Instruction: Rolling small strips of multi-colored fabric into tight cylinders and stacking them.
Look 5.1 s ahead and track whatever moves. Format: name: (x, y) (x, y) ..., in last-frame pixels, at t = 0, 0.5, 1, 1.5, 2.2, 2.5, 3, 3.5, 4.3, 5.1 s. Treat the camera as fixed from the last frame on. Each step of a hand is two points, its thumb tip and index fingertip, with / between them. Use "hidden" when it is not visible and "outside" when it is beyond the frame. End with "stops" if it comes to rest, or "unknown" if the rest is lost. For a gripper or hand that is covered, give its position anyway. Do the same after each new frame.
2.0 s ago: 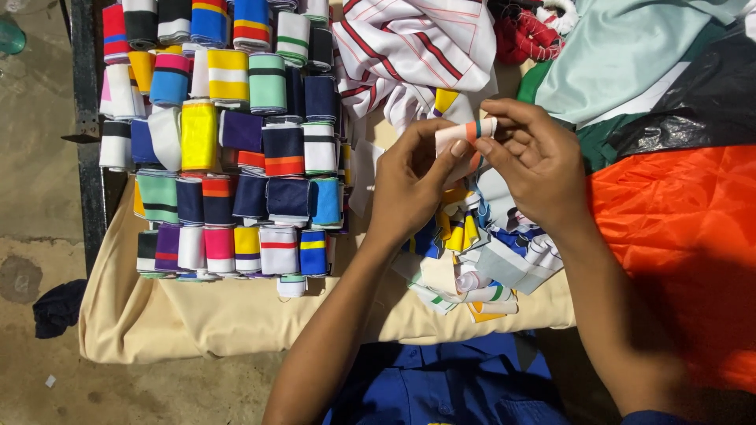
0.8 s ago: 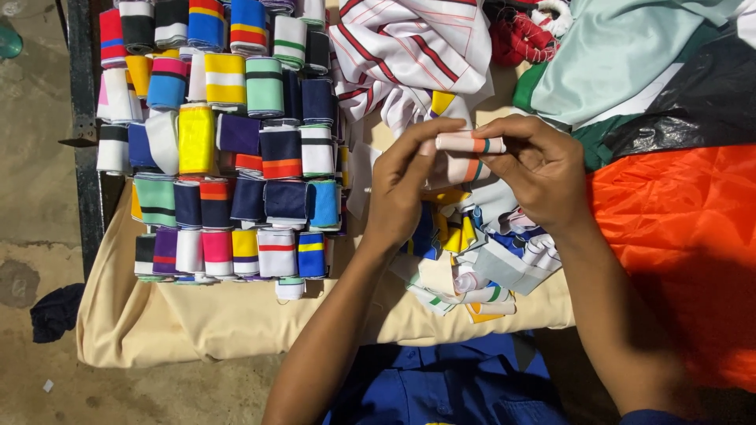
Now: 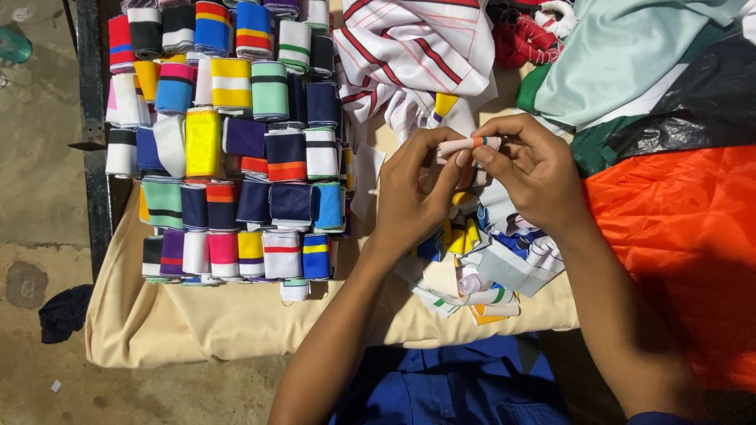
pale pink fabric strip with orange and teal stripes: (468, 146) (465, 140) (472, 142) (466, 140) (467, 140) (482, 134) (482, 130) (470, 142) stops
left hand: (462, 154)/(461, 135) (452, 149)/(452, 128) (443, 151)/(451, 119) (457, 148)/(453, 118) (457, 148)/(456, 124) (462, 152)/(454, 121) (456, 151)/(451, 112) (442, 162)/(442, 113) (454, 145)/(449, 118) (462, 153)/(452, 126)
right hand: (478, 147)/(477, 129) (475, 153)/(471, 131) (490, 146)/(490, 125) (484, 146)/(491, 96) (479, 144)/(476, 123) (496, 137)/(502, 113) (502, 135)/(507, 113) (492, 146)/(492, 130) (482, 138)/(476, 113) (476, 143)/(476, 116)

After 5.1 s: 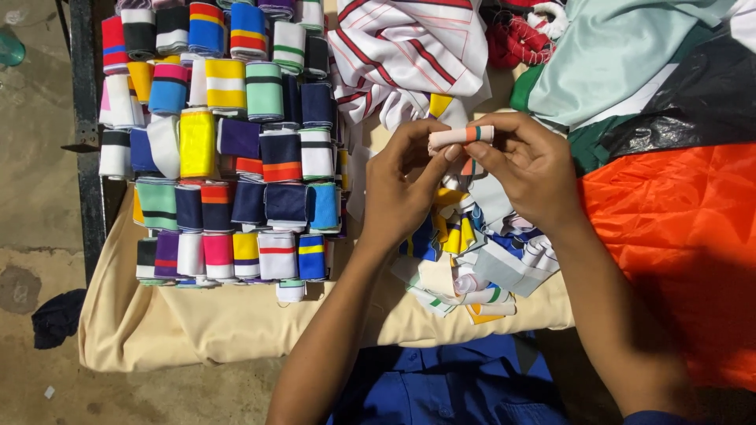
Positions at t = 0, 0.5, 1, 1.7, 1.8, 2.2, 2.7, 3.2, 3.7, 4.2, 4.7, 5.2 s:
pale pink fabric strip with orange and teal stripes: (462, 137) (460, 147) (438, 174) (114, 279) (112, 272) (128, 262) (140, 253) stops
heap of loose multicolored fabric strips: (484, 250) (484, 250) (484, 250) (484, 250) (484, 250) (484, 250) (484, 250) (484, 250) (481, 232) (473, 233) (472, 237) (471, 240)
left hand: (460, 151)/(450, 124) (454, 146)/(443, 117) (425, 197)/(417, 177) (122, 302)/(105, 299) (111, 294)/(98, 292) (124, 273)/(110, 276) (105, 275)/(102, 279) (419, 238)/(421, 234) (432, 199)/(430, 178) (444, 221)/(453, 175) (444, 220)/(438, 176) (440, 222)/(437, 178)
right hand: (473, 141)/(474, 114) (479, 150)/(472, 123) (456, 182)/(469, 136) (105, 269)/(84, 248) (108, 258)/(86, 237) (136, 250)/(123, 237) (111, 212)/(104, 202) (462, 230)/(461, 197) (488, 183)/(479, 156) (483, 212)/(474, 190) (493, 205)/(482, 172) (494, 210)/(493, 187)

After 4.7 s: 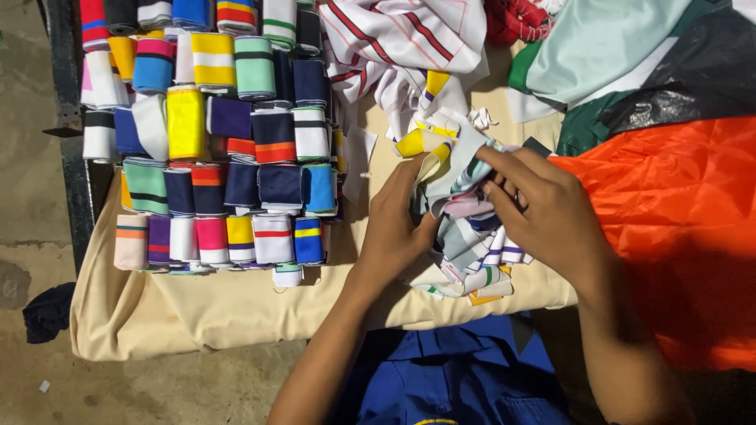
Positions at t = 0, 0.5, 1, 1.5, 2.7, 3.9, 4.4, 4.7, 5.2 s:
mint green and white fabric strip with black stripe: (470, 169) (470, 179) (463, 183) (487, 178) (488, 165) (458, 148) (457, 139) (453, 130) (462, 120)
heap of loose multicolored fabric strips: (468, 218) (467, 222) (466, 228) (472, 233) stops
left hand: (439, 202)/(433, 157) (435, 205)/(431, 160) (428, 210)/(429, 152) (493, 201)/(486, 164) (516, 207)/(508, 122) (446, 129)/(461, 113) (417, 131)/(451, 124) (442, 129)/(437, 98) (446, 140)/(430, 98)
right hand: (489, 185)/(477, 152) (489, 190)/(488, 167) (479, 212)/(495, 188) (523, 176)/(521, 163) (516, 133)/(509, 174) (470, 128)/(466, 109) (487, 129)/(474, 127) (469, 138)/(466, 81) (477, 128)/(483, 114)

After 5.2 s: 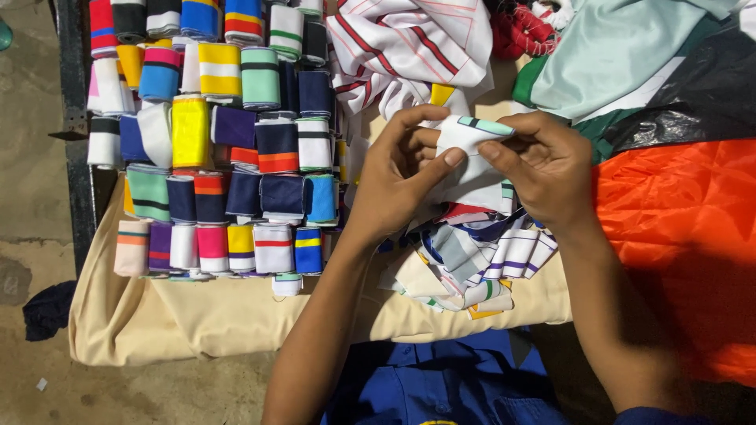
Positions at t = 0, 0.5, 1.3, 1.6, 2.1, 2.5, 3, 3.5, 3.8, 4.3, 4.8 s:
mint green and white fabric strip with black stripe: (475, 136) (470, 154) (476, 139) (476, 149) (479, 155) (472, 144) (482, 156) (474, 153) (472, 144) (471, 140) (472, 152)
left hand: (459, 156)/(444, 113) (440, 142)/(438, 108) (460, 150)/(451, 123) (449, 147)/(454, 129) (435, 148)/(464, 142) (456, 145)/(456, 121) (451, 160)/(457, 139) (451, 151)/(463, 137) (455, 146)/(456, 125) (451, 148)/(455, 132) (441, 160)/(462, 141)
right hand: (490, 144)/(496, 130) (497, 148)/(486, 145) (486, 143)/(481, 128) (484, 153)/(486, 129) (513, 157)/(495, 146) (475, 157)/(472, 136) (496, 162)/(496, 139) (524, 166)/(490, 149) (481, 151)/(481, 111) (483, 149)/(480, 136) (507, 153)/(497, 147)

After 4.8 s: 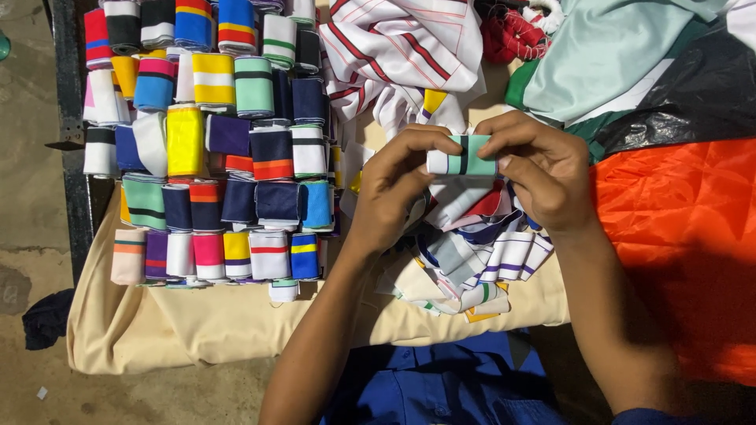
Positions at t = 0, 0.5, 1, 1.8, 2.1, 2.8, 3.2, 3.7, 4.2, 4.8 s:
mint green and white fabric strip with black stripe: (463, 156) (459, 150) (467, 147) (462, 145) (460, 145) (462, 150) (456, 140) (462, 144) (455, 154) (458, 144)
left hand: (433, 164)/(453, 145) (449, 149)/(440, 114) (446, 150)/(451, 132) (445, 156)/(433, 121) (441, 151)/(442, 137) (414, 141)/(438, 120) (444, 150)/(445, 133) (446, 160)/(447, 134) (441, 151)/(438, 122) (446, 154)/(443, 136)
right hand: (498, 156)/(488, 151) (469, 159)/(471, 132) (477, 158)/(480, 137) (478, 151)/(473, 138) (469, 153)/(467, 141) (495, 157)/(485, 133) (468, 154)/(461, 134) (480, 143)/(477, 127) (480, 154)/(473, 146) (473, 148)/(471, 128)

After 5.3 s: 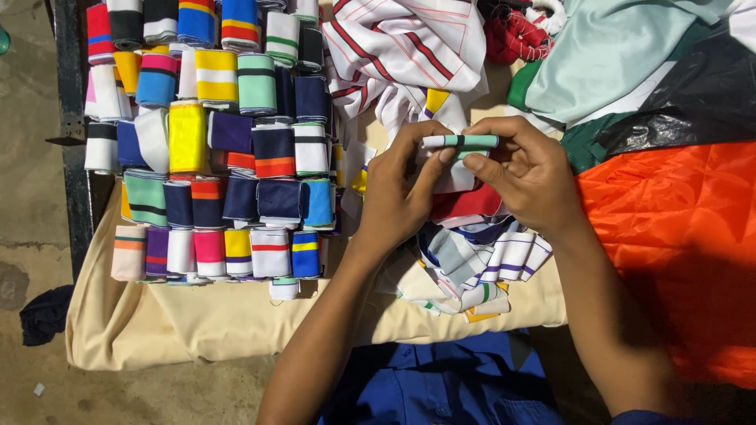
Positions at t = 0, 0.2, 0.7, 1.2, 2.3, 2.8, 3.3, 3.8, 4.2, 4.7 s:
left hand: (443, 151)/(447, 132) (446, 152)/(446, 126) (449, 152)/(439, 120) (443, 145)/(445, 132) (449, 150)/(437, 116) (440, 149)/(441, 128) (452, 151)/(436, 123) (443, 141)/(443, 126) (444, 145)/(440, 118) (447, 145)/(428, 102)
right hand: (470, 154)/(470, 126) (476, 154)/(473, 135) (488, 156)/(479, 118) (467, 157)/(468, 133) (474, 153)/(474, 126) (474, 151)/(475, 132) (483, 161)/(477, 103) (474, 153)/(473, 126) (470, 153)/(465, 132) (473, 151)/(473, 116)

